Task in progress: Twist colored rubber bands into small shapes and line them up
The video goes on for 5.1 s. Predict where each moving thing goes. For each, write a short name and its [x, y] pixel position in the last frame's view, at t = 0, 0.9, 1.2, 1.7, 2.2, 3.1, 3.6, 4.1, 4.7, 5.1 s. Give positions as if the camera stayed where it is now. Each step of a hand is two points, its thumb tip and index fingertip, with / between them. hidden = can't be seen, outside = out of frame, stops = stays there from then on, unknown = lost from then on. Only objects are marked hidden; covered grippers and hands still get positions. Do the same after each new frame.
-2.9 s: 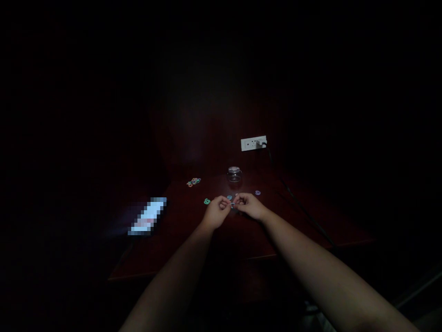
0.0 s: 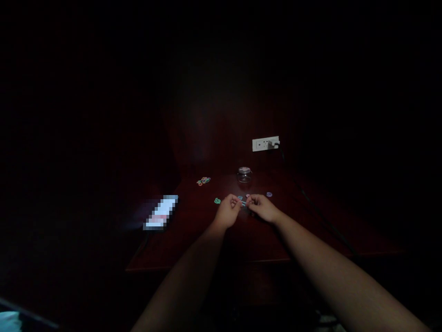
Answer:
right hand: [246, 206]/[248, 208] [246, 206]/[246, 206] [246, 206]/[247, 206] [244, 208]/[243, 200] [244, 207]/[240, 200] [244, 205]/[245, 206] stops

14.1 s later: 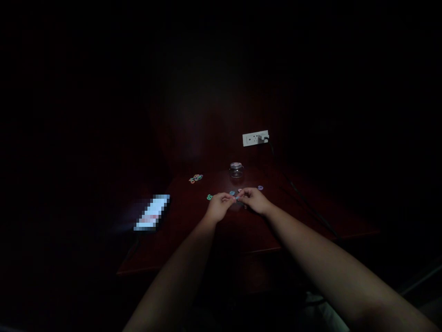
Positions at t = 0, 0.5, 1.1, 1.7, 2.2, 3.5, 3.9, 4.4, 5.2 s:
left hand: [236, 199]/[235, 201] [235, 198]/[234, 201] [237, 202]/[235, 201] [238, 203]/[236, 202] [237, 202]/[234, 199] [234, 203]/[233, 200] [233, 203]/[233, 199] [233, 202]/[233, 200] [229, 196]/[228, 194]
right hand: [236, 199]/[238, 200] [236, 203]/[236, 197] [237, 200]/[238, 200] [237, 199]/[239, 199] [237, 201]/[239, 201] [236, 201]/[235, 203] [236, 200]/[235, 202] [236, 199]/[237, 203] [242, 186]/[242, 194]

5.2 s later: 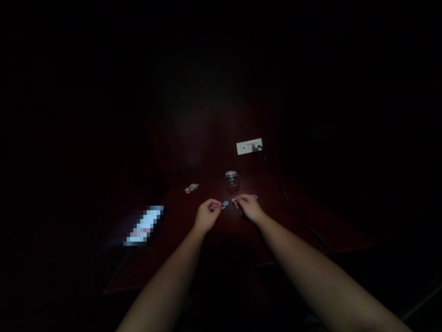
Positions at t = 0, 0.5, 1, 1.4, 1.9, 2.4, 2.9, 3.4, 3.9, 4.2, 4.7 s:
light blue rubber band: [223, 206] [223, 196] [227, 201] [227, 202] [227, 203] [227, 203] [227, 203] [227, 203] [227, 203] hidden hidden
reddish rubber band: hidden hidden hidden hidden hidden hidden hidden [200, 190] [223, 197] [227, 202] [228, 201]
left hand: [221, 207]/[221, 205] [221, 197]/[222, 197] [223, 203]/[225, 203] [228, 204]/[230, 198] [210, 187]/[212, 188] [182, 194]/[184, 193] [190, 193]/[191, 194] [198, 191]/[200, 187] [222, 200]/[221, 195] [226, 204]/[225, 197] [229, 206]/[229, 200]
right hand: [235, 196]/[235, 204] [235, 195]/[237, 204] [234, 196]/[234, 204] [234, 196]/[234, 205] [233, 202]/[237, 210] [233, 218]/[236, 224] [233, 219]/[237, 224] [232, 216]/[234, 221] [231, 212]/[235, 217] [229, 206]/[229, 204] [228, 203]/[231, 204]

